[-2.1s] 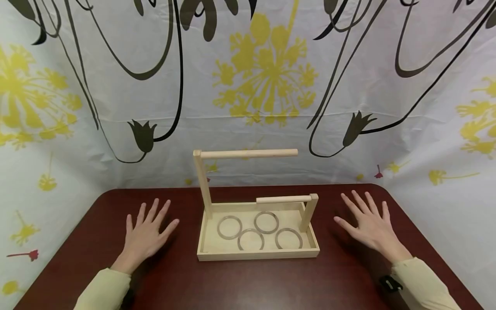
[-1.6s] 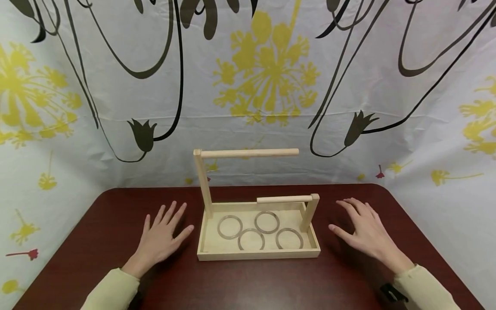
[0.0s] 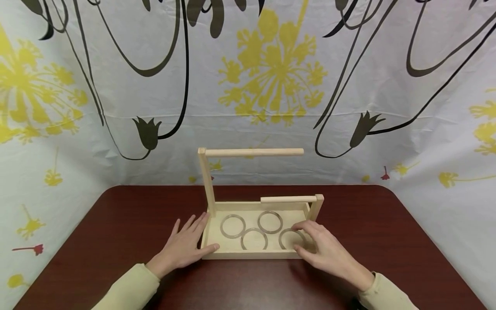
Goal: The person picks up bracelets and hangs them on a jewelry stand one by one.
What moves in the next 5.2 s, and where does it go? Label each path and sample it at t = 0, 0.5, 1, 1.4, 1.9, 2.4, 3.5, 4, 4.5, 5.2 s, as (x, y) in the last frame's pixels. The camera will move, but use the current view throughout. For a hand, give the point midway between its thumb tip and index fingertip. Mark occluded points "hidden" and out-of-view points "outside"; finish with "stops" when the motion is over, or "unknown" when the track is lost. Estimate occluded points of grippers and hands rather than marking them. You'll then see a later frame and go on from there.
right hand: (297, 239) (277, 237) (259, 234) (248, 228) (239, 226) (233, 225) (232, 226) (230, 226) (227, 223) (227, 219)

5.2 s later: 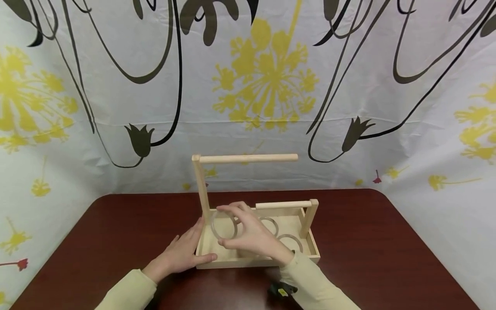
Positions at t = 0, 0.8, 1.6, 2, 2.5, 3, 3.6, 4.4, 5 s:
translucent pale pink bangle: (224, 225) (237, 220) (282, 192) (294, 181) (300, 171) (291, 163) (274, 162) (261, 165) (239, 166)
right hand: (222, 225) (235, 220) (284, 192) (296, 180) (303, 168) (291, 161) (277, 161) (263, 163) (242, 165)

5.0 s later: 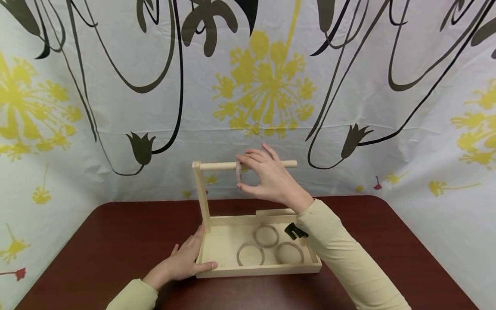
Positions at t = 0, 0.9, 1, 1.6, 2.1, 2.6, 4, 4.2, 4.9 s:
translucent pale pink bangle: (239, 172) (223, 174) (221, 173) stops
right hand: (241, 171) (225, 172) (224, 172) (224, 175) (246, 176) (257, 192) (262, 227) (261, 232) (258, 250)

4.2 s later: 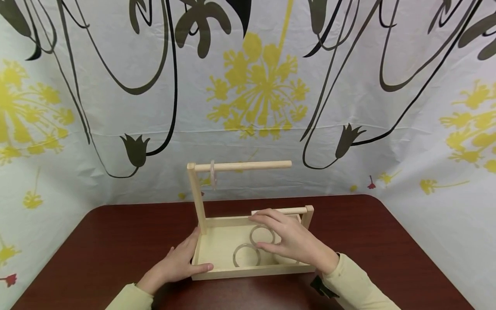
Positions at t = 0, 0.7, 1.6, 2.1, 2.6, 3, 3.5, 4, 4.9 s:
translucent pale pink bangle: (246, 256) (246, 256) (246, 256) (246, 256) (237, 256) (235, 254) (234, 251) (233, 248) (229, 250)
right hand: (257, 233) (254, 250) (256, 253) (254, 255) (246, 255) (241, 253) (236, 251) (233, 248) (230, 249)

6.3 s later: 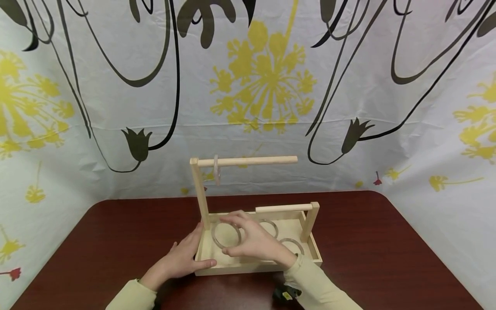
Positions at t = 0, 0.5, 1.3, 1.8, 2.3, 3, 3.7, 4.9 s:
translucent pale pink bangle: (226, 235) (224, 233) (226, 229) (239, 217) (258, 206) (285, 197) (300, 182) (290, 162)
right hand: (225, 234) (223, 232) (225, 229) (238, 217) (258, 205) (286, 196) (301, 179) (292, 161)

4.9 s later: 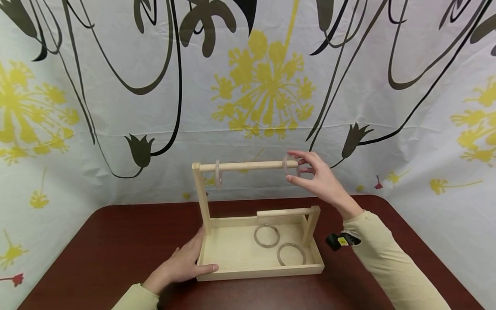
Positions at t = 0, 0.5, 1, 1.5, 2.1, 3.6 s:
translucent pale pink bangle: (291, 166) (285, 166) (276, 168) (269, 170) (260, 172) (244, 172)
right hand: (293, 165) (286, 165) (277, 167) (271, 169) (262, 171) (247, 173)

